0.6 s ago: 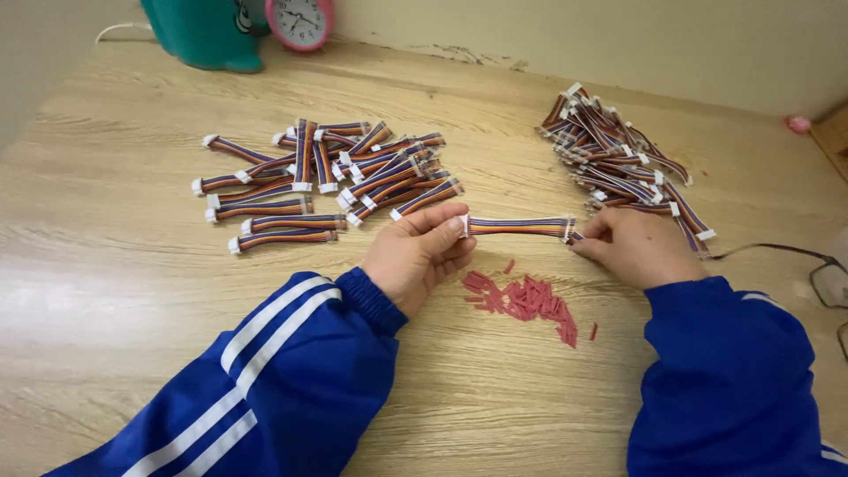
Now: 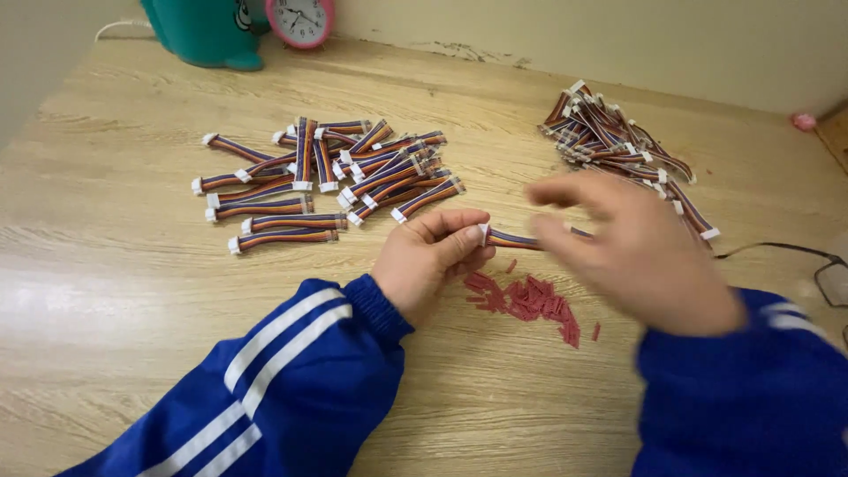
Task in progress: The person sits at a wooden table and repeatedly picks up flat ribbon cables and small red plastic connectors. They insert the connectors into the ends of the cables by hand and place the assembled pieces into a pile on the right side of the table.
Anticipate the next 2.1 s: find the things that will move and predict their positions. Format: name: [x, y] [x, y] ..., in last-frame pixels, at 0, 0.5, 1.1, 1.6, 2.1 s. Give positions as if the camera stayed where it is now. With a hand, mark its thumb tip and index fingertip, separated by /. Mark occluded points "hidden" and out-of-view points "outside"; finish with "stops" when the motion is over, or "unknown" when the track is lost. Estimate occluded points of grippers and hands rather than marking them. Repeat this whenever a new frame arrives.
multicolored ribbon cable with white plug: [527, 241] [528, 241] [506, 248] [507, 254] [507, 262]
left hand: [478, 233]/[483, 219] [483, 236]/[483, 222] [488, 243]/[491, 238] [497, 248]/[495, 244] [496, 256]/[493, 251]
right hand: [538, 220]/[530, 197] [504, 238]/[496, 242] [505, 241]/[505, 254] [517, 253]/[507, 253] [510, 263]/[508, 263]

